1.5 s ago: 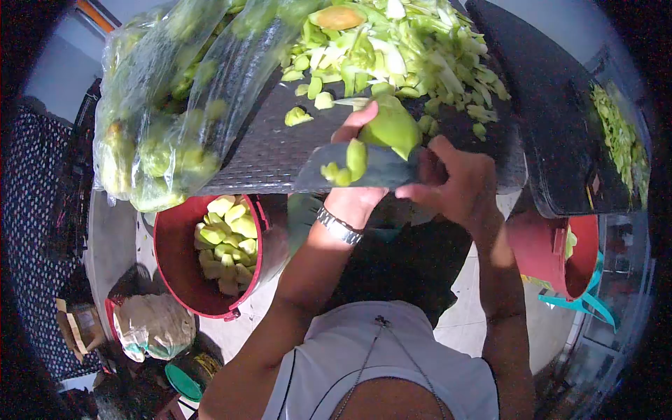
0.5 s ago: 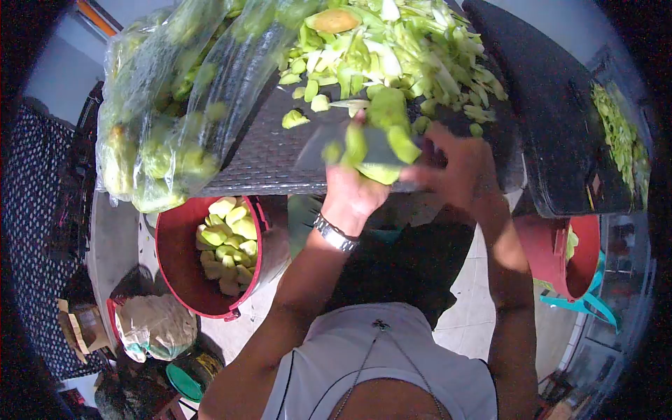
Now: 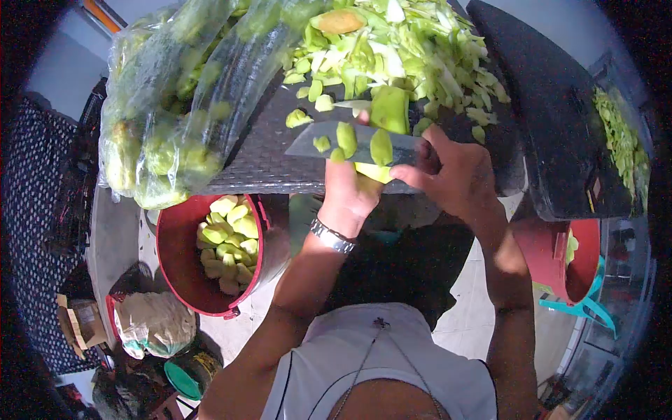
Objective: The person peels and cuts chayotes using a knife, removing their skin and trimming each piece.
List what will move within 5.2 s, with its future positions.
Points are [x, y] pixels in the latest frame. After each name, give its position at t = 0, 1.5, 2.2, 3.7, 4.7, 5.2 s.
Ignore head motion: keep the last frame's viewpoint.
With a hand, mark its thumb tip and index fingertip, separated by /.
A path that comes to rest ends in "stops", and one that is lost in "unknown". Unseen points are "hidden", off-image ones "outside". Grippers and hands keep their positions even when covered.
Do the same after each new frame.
green chayote: [383, 131] [380, 130] [378, 131] [366, 142] [375, 135] [366, 131]
large kitchen knife: [371, 146] [366, 167] [369, 148] [445, 77] [373, 147] [430, 91]
left hand: [342, 120]/[365, 113] [354, 114]/[386, 108] [338, 124]/[360, 116] [339, 120]/[370, 110] [341, 133]/[357, 120] [326, 111]/[366, 102]
right hand: [399, 170]/[428, 152] [387, 193]/[422, 166] [398, 171]/[421, 148] [449, 101]/[460, 104] [398, 173]/[420, 151] [442, 96]/[439, 137]

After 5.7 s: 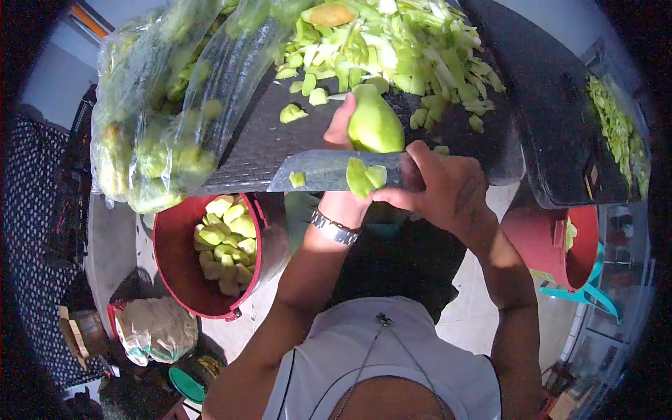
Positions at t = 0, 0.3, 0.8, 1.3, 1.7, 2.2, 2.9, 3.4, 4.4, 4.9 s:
green chayote: [375, 126] [369, 134] [378, 123] [380, 120] [375, 125] [375, 100] [371, 106] [373, 106] [373, 121] [370, 116]
large kitchen knife: [362, 172] [393, 110] [369, 169] [371, 154] [393, 92] [390, 71] [359, 144] [368, 131] [405, 100] [393, 115]
left hand: [347, 95]/[376, 93] [347, 101]/[373, 104] [348, 105]/[374, 98] [345, 110]/[370, 103] [344, 95]/[377, 96] [339, 71]/[369, 70] [339, 87]/[372, 86] [339, 96]/[357, 91] [345, 93]/[371, 94] [336, 98]/[358, 89]
right hand: [382, 201]/[419, 172] [408, 150]/[441, 133] [387, 193]/[419, 165] [399, 174]/[419, 150] [412, 123]/[432, 119] [395, 115]/[425, 110] [383, 169]/[413, 136] [395, 152]/[416, 130] [419, 143]/[440, 122] [415, 148]/[437, 131]

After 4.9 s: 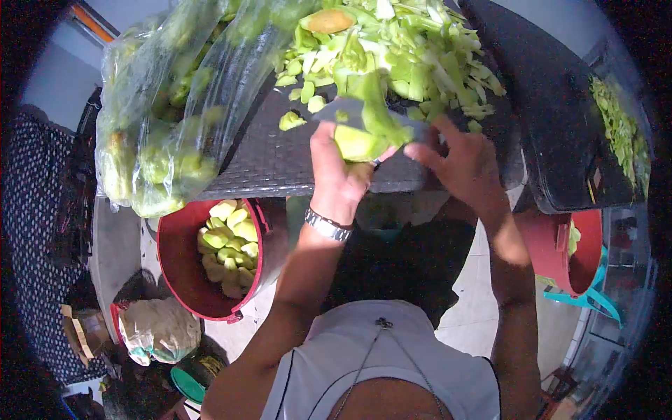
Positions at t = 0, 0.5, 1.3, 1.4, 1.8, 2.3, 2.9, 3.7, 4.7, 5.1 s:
green chayote: [365, 124] [369, 124] [361, 121] [365, 122] [368, 125] [382, 114] [383, 120] [370, 124] [365, 134] [375, 124]
large kitchen knife: [388, 122] [431, 81] [433, 78] [400, 101] [442, 74] [367, 152] [374, 139] [374, 135] [410, 105] [365, 162]
left hand: [332, 106]/[354, 97] [339, 99]/[367, 98] [332, 101]/[371, 98] [331, 105]/[364, 100] [337, 107]/[371, 104] [355, 99]/[385, 98] [349, 106]/[372, 102] [347, 104]/[377, 101] [337, 108]/[371, 106] [349, 105]/[379, 104]
right hand: [410, 155]/[434, 138] [436, 119]/[445, 116] [439, 111]/[459, 112] [423, 142]/[443, 133] [455, 113]/[458, 100] [397, 181]/[430, 159] [409, 160]/[426, 141] [404, 163]/[432, 149] [424, 142]/[449, 135] [390, 187]/[416, 163]

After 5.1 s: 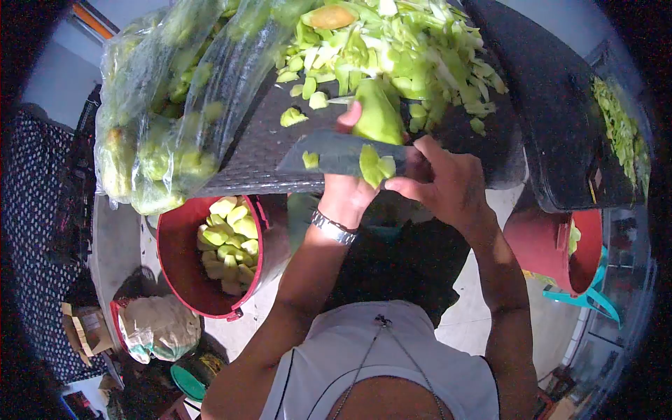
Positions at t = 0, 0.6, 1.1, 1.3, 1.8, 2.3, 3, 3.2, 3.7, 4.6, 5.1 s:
green chayote: [378, 121] [379, 122] [379, 129] [387, 126] [377, 129] [381, 124] [375, 128] [380, 120] [383, 133] [391, 142] [377, 140]
large kitchen knife: [368, 159] [377, 127] [432, 76] [376, 137] [426, 80] [369, 171] [385, 133] [371, 156] [372, 132] [407, 91] [442, 81]
left hand: [351, 101]/[382, 100] [364, 133]/[381, 110] [378, 153]/[381, 102] [384, 148]/[377, 105] [364, 121]/[380, 105] [358, 108]/[388, 109] [338, 111]/[363, 102] [349, 110]/[373, 104] [340, 120]/[368, 110] [408, 167]/[389, 105] [389, 151]/[374, 109]
right hand: [393, 184]/[419, 160] [412, 159]/[429, 143] [449, 108]/[462, 106] [416, 157]/[434, 141] [444, 118]/[455, 118] [389, 200]/[423, 166] [410, 164]/[431, 152] [399, 176]/[424, 160] [406, 154]/[427, 141] [429, 125]/[446, 120] [459, 112]/[468, 105]

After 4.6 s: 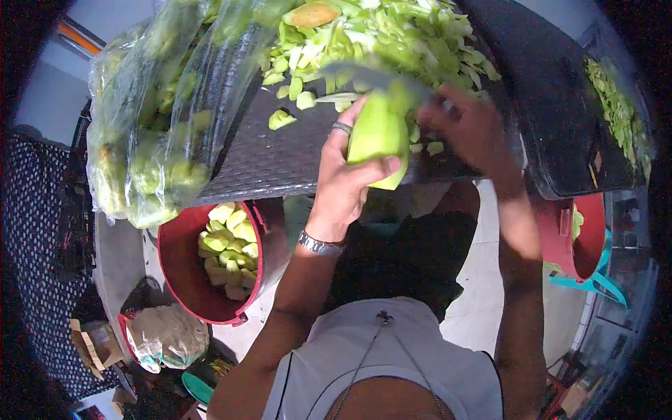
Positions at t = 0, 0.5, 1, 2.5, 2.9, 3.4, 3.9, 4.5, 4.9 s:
green chayote: [379, 139] [365, 138] [369, 122] [353, 143] [371, 144] [351, 135] [350, 126] [357, 142] [357, 124]
large kitchen knife: [394, 84] [431, 71] [360, 162] [424, 71] [390, 136] [440, 80] [422, 94] [430, 102] [423, 138]
left hand: [398, 164]/[375, 100] [377, 149]/[360, 106] [342, 116]/[366, 103] [313, 121]/[368, 107] [380, 180]/[380, 137] [362, 147]/[365, 119] [321, 106]/[362, 96] [325, 104]/[355, 105] [302, 94]/[346, 86]
right hand: [418, 118]/[437, 111] [450, 102]/[460, 94] [385, 190]/[411, 163] [448, 101]/[454, 109] [423, 169]/[443, 139] [456, 110]/[466, 111] [457, 122]/[454, 134] [461, 130]/[451, 155] [452, 151]/[399, 186]

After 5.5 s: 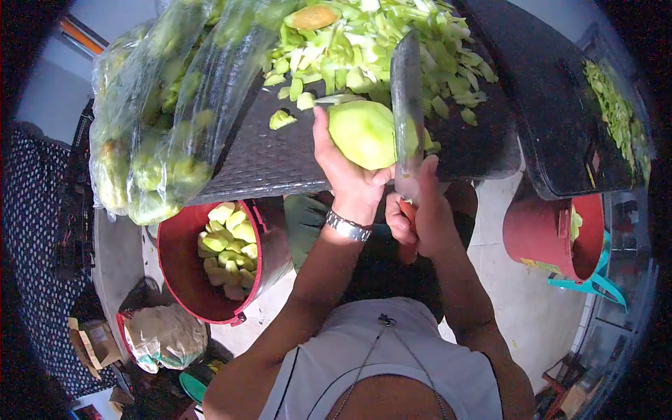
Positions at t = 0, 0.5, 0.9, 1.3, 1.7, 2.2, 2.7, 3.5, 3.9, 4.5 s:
green chayote: [365, 133] [371, 135] [369, 134] [369, 137] [367, 143] [372, 144] [354, 134] [340, 124] [322, 102] [348, 119]
large kitchen knife: [407, 142] [399, 140] [401, 144] [392, 144] [386, 137] [386, 129] [361, 118] [337, 112] [337, 110] [354, 111]
left hand: [317, 111]/[361, 100] [325, 115]/[356, 108] [326, 115]/[352, 105] [329, 111]/[350, 104] [337, 109]/[357, 106] [336, 108]/[355, 107] [367, 160]/[372, 97] [360, 142]/[338, 95] [365, 116]/[334, 12] [366, 144]/[335, 95]
right hand: [429, 155]/[381, 191] [426, 165]/[387, 198] [425, 172]/[388, 186] [415, 175]/[387, 186] [399, 171]/[388, 173] [386, 188]/[390, 164] [382, 135]/[394, 119] [362, 121]/[367, 101] [371, 114]/[382, 97] [403, 99]/[406, 79]

